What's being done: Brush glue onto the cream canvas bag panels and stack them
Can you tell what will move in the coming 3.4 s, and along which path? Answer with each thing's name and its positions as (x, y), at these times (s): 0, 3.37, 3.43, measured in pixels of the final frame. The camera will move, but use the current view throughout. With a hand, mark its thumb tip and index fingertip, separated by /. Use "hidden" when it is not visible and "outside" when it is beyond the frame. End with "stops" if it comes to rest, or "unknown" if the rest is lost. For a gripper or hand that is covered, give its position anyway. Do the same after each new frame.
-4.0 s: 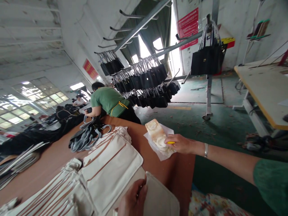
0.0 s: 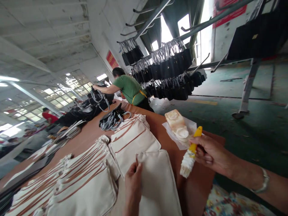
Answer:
yellow-handled glue brush: (192, 151) hidden (201, 147)
left hand: (143, 162)/(143, 164) (144, 135)/(140, 136) (145, 136)/(142, 138)

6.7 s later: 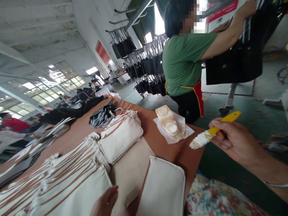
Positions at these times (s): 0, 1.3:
yellow-handled glue brush: (214, 131) (174, 137)
cream canvas bag panel: (162, 189) (177, 183)
left hand: (124, 186)/(125, 184) (168, 167)/(169, 164)
right hand: (212, 122)/(217, 130) (171, 133)/(173, 136)

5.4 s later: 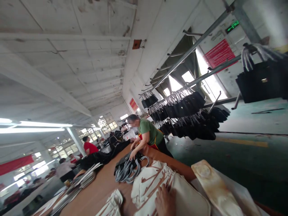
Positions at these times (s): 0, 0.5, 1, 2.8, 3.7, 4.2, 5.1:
yellow-handled glue brush: hidden hidden hidden (261, 214) outside outside outside
cream canvas bag panel: (182, 198) outside outside outside outside outside outside
left hand: (172, 193)/(167, 190) (178, 207)/(170, 197) outside outside outside outside outside

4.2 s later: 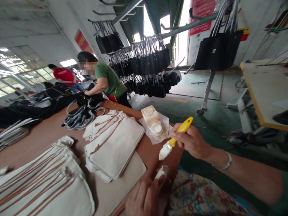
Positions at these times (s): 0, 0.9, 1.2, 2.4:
yellow-handled glue brush: (175, 139) (197, 132) (231, 108) (163, 133)
cream canvas bag panel: (155, 192) (141, 202) (119, 215) (60, 171)
left hand: (155, 188)/(158, 181) (148, 177)/(149, 173) (47, 170)/(105, 188) (156, 153)/(155, 151)
right hand: (171, 134)/(172, 137) (196, 122)/(196, 126) (233, 94)/(231, 103) (161, 127)/(163, 132)

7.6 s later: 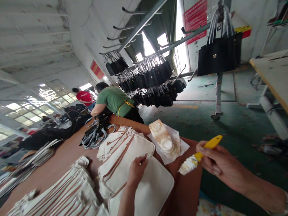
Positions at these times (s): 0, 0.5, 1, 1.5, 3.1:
yellow-handled glue brush: (200, 155) (176, 161) (178, 168) (186, 171) (172, 140)
cream canvas bag panel: (148, 189) outside outside outside outside
left hand: (147, 160)/(147, 161) (165, 183)/(166, 174) (168, 190)/(169, 181) (180, 207)/(179, 209) (130, 199)/(130, 196)
right hand: (199, 148)/(201, 154) (171, 159)/(173, 163) (174, 163)/(178, 169) (182, 163)/(185, 167) (171, 143)/(169, 144)

